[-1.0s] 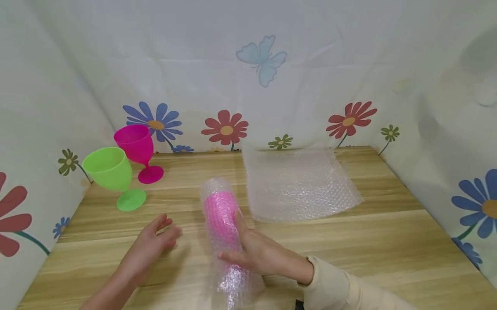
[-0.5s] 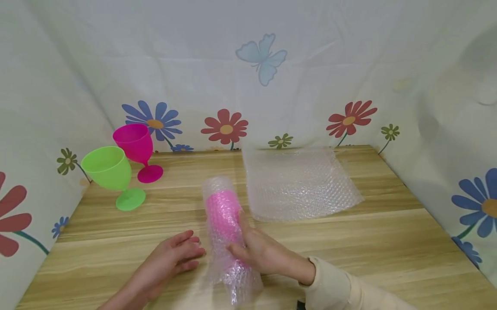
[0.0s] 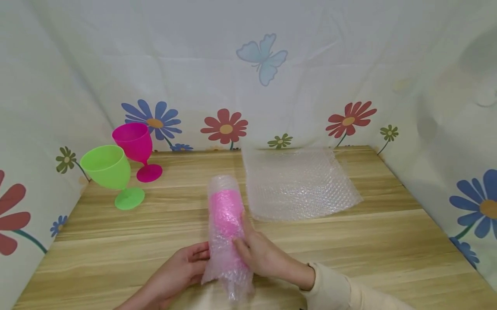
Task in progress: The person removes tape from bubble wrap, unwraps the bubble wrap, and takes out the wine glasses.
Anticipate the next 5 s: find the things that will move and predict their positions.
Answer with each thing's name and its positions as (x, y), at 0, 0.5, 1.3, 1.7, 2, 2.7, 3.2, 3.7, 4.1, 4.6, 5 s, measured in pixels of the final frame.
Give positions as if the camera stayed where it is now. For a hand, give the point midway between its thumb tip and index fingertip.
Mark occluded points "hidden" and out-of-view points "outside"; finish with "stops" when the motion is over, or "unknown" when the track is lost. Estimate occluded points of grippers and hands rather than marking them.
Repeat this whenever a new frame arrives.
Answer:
pink plastic wine glass: (228, 222) (229, 221) (212, 221) (207, 216) (208, 216) (213, 216) stops
bubble wrap sheet: (228, 236) (229, 235) (210, 239) (207, 234) (208, 233) (212, 231) stops
left hand: (210, 252) (213, 248) (204, 243) (207, 237) (209, 235) (206, 227) stops
right hand: (234, 220) (235, 221) (216, 238) (210, 248) (214, 243) (208, 239) (211, 236) (210, 235) (214, 234) stops

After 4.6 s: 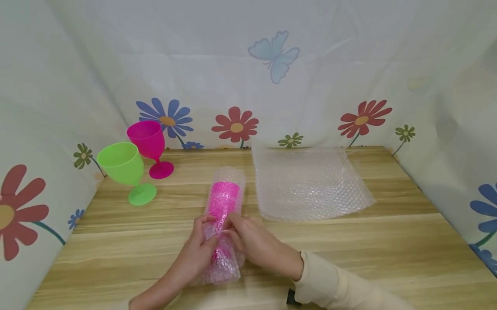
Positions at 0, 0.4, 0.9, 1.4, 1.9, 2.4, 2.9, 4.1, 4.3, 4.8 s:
pink plastic wine glass: (222, 214) (224, 214) (219, 215) (216, 215) (218, 216) (219, 214) (220, 214) (217, 225) stops
bubble wrap sheet: (222, 226) (224, 227) (217, 230) (218, 232) (218, 233) (219, 234) (220, 235) (216, 247) stops
clear tape strip: hidden hidden hidden hidden hidden (245, 234) hidden (248, 251) (252, 255) (248, 259)
left hand: (213, 224) (213, 226) (213, 223) (206, 216) (211, 202) (214, 199) (216, 201) (214, 204) stops
right hand: (220, 230) (224, 230) (223, 234) (236, 225) (236, 217) (235, 203) (231, 204) (231, 216) (232, 219) (231, 221)

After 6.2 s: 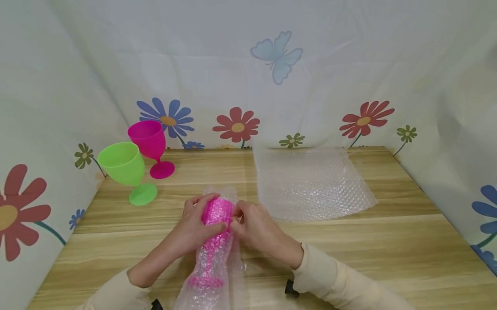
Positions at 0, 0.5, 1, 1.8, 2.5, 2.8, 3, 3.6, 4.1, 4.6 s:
pink plastic wine glass: (214, 230) (217, 231) (213, 231) (206, 231) (204, 233) (201, 234) (196, 234) (187, 234) (183, 235) (179, 234)
clear tape strip: (245, 265) hidden hidden hidden hidden hidden (259, 269) (269, 269) (277, 268) (283, 269)
left hand: (219, 208) (222, 209) (215, 209) (203, 207) (209, 212) (205, 213) (202, 214) (194, 222) (193, 226) (193, 232)
right hand: (229, 219) (218, 213) (228, 205) (231, 234) (222, 249) (223, 248) (226, 246) (230, 245) (233, 244) (236, 242)

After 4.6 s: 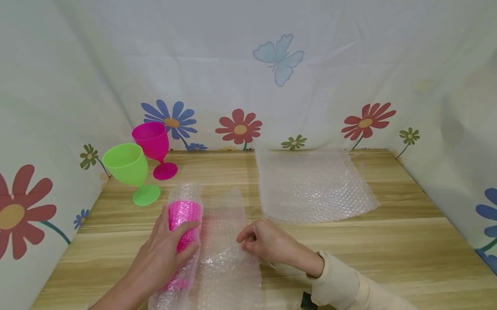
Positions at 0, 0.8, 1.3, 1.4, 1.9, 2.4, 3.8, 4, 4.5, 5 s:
pink plastic wine glass: (181, 234) (174, 234) (170, 236) (169, 236) (164, 237) (156, 236) (141, 237) stops
bubble wrap sheet: (207, 251) (208, 252) (206, 252) (206, 252) (205, 252) (206, 252) (201, 252) (201, 252) (197, 254) (197, 253)
clear tape strip: (284, 270) (289, 270) (292, 272) (292, 271) (297, 273) (303, 276) (303, 273) stops
left hand: (195, 232) (181, 233) (175, 238) (174, 236) (161, 234) (148, 235) (132, 241) (133, 237) (131, 222) (136, 225)
right hand: (237, 243) (241, 241) (243, 242) (243, 243) (248, 245) (252, 244) stops

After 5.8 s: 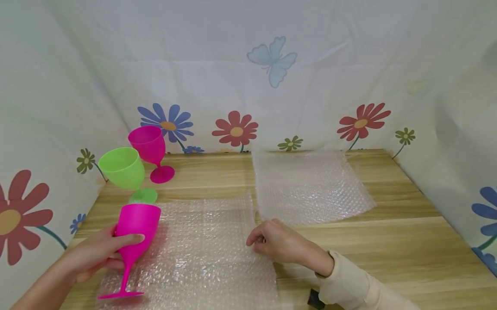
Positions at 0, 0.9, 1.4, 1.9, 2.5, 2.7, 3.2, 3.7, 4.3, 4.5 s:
pink plastic wine glass: (135, 241) (147, 243) (154, 224) (161, 197) (170, 173) (170, 167) (171, 162) (178, 157) stops
left hand: (136, 228) (147, 224) (153, 209) (161, 189) (168, 166) (168, 163) (167, 156) (172, 154) (175, 151) (177, 151)

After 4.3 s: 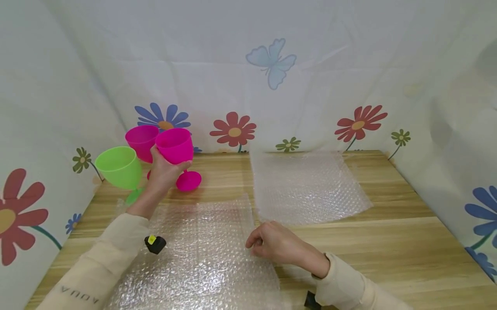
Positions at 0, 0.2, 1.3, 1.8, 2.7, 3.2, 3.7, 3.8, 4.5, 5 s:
bubble wrap sheet: (191, 257) (192, 257) (191, 257) (199, 254) (219, 255) (241, 238) (256, 223) (261, 221) (285, 198) (300, 180)
right hand: (246, 247) (245, 247) (246, 244) (249, 237) (268, 223) (286, 210) (300, 200) (303, 197) (332, 178) (341, 164)

